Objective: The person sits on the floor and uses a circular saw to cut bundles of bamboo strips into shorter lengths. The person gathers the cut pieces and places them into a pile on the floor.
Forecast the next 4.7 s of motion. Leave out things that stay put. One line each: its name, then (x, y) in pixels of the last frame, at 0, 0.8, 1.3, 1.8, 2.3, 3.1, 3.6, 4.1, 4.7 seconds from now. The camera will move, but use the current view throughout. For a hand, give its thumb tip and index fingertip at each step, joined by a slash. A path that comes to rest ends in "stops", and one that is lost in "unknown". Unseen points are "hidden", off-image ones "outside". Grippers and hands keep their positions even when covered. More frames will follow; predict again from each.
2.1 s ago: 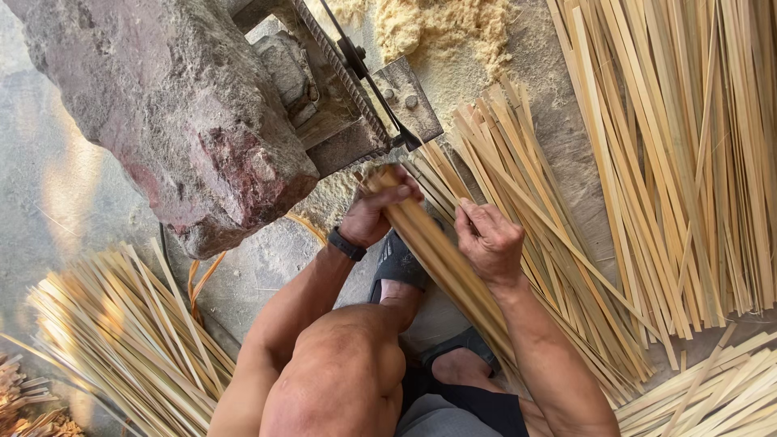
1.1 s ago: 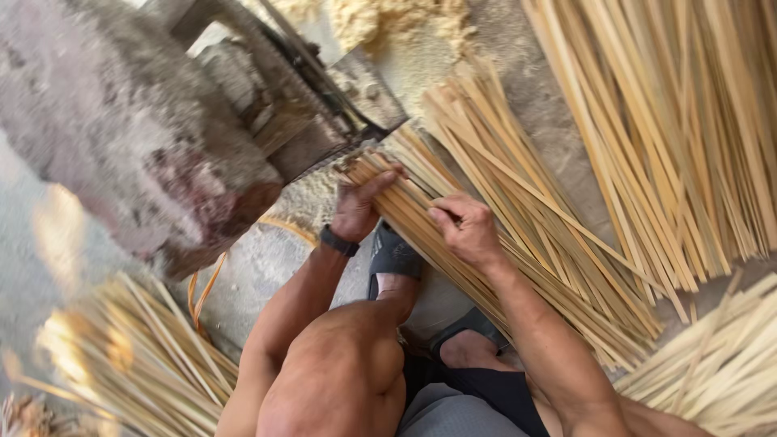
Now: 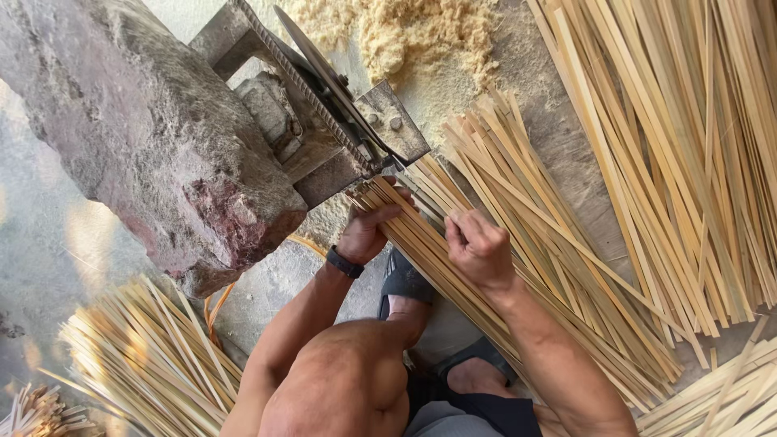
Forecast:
bundle of bamboo strips: (452, 277) (457, 284) (450, 278) (456, 281) (451, 276) (498, 310) stops
left hand: (396, 209)/(395, 186) (406, 205)/(411, 195) (398, 202)/(404, 193) (406, 200)/(407, 192) (404, 203)/(403, 188) (434, 281)/(438, 249) (469, 279)/(475, 269) (489, 268)/(482, 254) (464, 277)/(462, 268)
right hand: (449, 214)/(452, 215) (453, 240)/(454, 227) (428, 200)/(428, 190) (452, 237)/(457, 215) (422, 188)/(422, 178) (444, 254)/(456, 231) (459, 261)/(465, 241) (447, 257)/(450, 231) (449, 263)/(454, 251)

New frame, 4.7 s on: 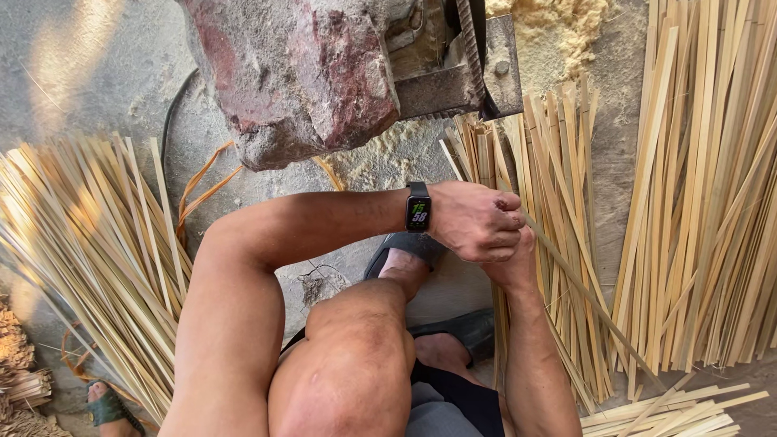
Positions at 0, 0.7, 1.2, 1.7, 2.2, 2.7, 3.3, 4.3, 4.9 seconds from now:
bundle of bamboo strips: (498, 289) (498, 289) (498, 289) (498, 289) (498, 289) (483, 266) (481, 262) (470, 252) (472, 255)
left hand: (496, 249)/(500, 239) (498, 278)/(520, 269) (496, 253)/(526, 246) (492, 245)/(524, 238) (491, 245)/(509, 233) (488, 180)/(494, 163) (468, 163)/(473, 151) (469, 161)/(474, 156) (472, 161)/(474, 146)
right hand: (473, 232)/(484, 223) (505, 221)/(493, 211) (473, 228)/(476, 211) (471, 234)/(486, 205) (473, 230)/(492, 209) (469, 237)/(500, 195) (497, 201)/(499, 189) (477, 137)/(478, 133) (489, 170)/(488, 160)

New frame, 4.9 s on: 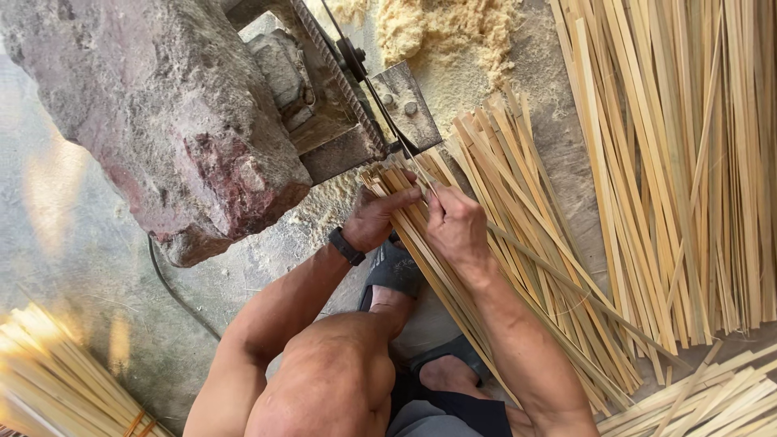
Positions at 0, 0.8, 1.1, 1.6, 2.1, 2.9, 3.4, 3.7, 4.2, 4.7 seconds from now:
left hand: (414, 193)/(414, 178) (407, 190)/(413, 184) (402, 179)/(407, 172) (411, 185)/(413, 181) (409, 185)/(414, 184) (409, 193)/(406, 177) (408, 194)/(411, 185) (403, 202)/(404, 184) (409, 186)/(410, 179) (403, 189)/(407, 184)
right hand: (435, 195)/(433, 186) (459, 228)/(460, 215) (438, 197)/(438, 193) (452, 223)/(464, 210) (424, 185)/(428, 174) (421, 182)/(424, 172) (452, 231)/(454, 209) (443, 207)/(443, 194) (451, 211)/(453, 193) (423, 181)/(424, 171)

